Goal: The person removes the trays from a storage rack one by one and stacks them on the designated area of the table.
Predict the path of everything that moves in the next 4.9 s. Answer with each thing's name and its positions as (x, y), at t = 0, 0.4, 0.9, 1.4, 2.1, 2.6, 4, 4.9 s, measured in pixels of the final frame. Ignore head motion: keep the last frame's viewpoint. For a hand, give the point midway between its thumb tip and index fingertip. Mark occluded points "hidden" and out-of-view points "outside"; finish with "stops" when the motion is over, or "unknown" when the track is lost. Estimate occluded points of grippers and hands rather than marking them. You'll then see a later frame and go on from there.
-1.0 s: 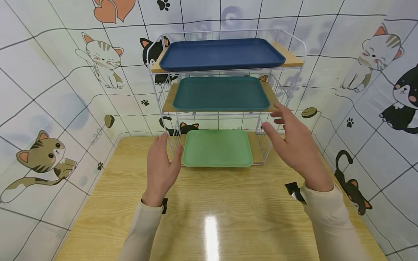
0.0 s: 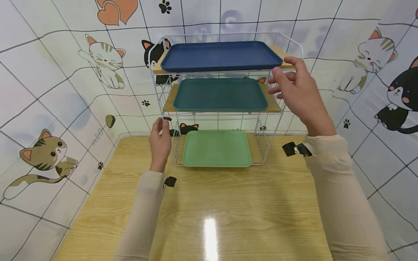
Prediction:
navy blue tray: (221, 56) (221, 56) (220, 55) (219, 55) (221, 56) (222, 57) (229, 64) (233, 79)
right hand: (280, 62) (281, 56) (275, 56) (274, 57) (276, 58) (280, 59) (301, 71) (310, 89)

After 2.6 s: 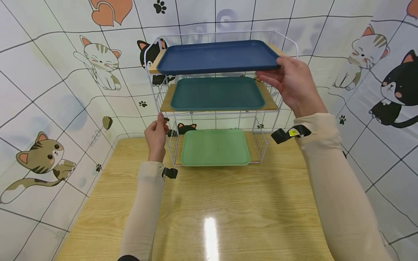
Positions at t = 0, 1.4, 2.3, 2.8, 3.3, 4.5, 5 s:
navy blue tray: (217, 56) (225, 63) (229, 78) (233, 85) (234, 96) (235, 126) (237, 134)
right hand: (275, 58) (296, 68) (305, 87) (311, 98) (313, 109) (309, 145) (308, 153)

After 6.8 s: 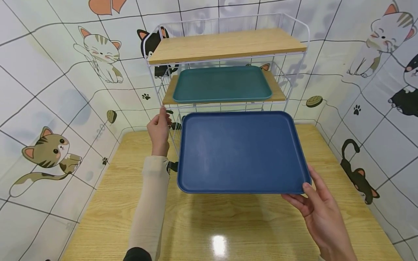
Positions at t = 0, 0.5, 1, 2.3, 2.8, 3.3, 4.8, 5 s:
navy blue tray: (241, 152) (240, 155) (238, 159) (232, 176) (232, 179) (232, 182) (229, 189) (228, 190)
right hand: (308, 174) (303, 176) (296, 179) (282, 190) (280, 194) (279, 197) (274, 206) (275, 207)

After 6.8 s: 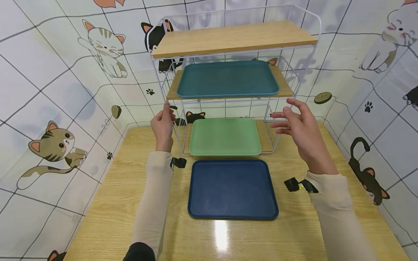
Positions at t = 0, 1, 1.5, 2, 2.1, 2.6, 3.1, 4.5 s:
teal tray: (227, 78) (227, 78) (227, 79) (228, 81) (227, 81) (229, 82) (231, 83) (234, 93)
right hand: (288, 102) (284, 85) (280, 84) (280, 87) (280, 87) (281, 88) (283, 90) (299, 105)

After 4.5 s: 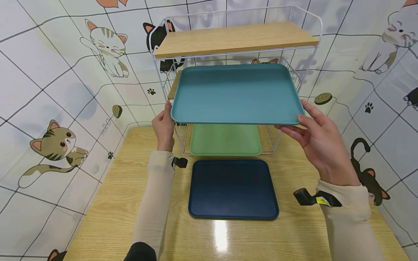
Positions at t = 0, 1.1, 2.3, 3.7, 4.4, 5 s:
teal tray: (236, 93) (243, 113) (243, 136) (245, 153) (241, 163) (239, 171)
right hand: (300, 105) (309, 132) (308, 155) (303, 172) (297, 179) (293, 187)

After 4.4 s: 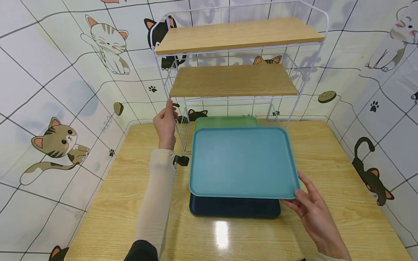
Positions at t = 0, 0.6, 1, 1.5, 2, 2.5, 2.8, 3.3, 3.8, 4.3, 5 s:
teal tray: (243, 162) (241, 170) (238, 173) (236, 176) (236, 181) (236, 184) stops
right hand: (299, 179) (295, 187) (290, 189) (287, 192) (284, 196) (284, 199) (284, 201) (283, 202) (283, 203) (281, 203) (282, 153)

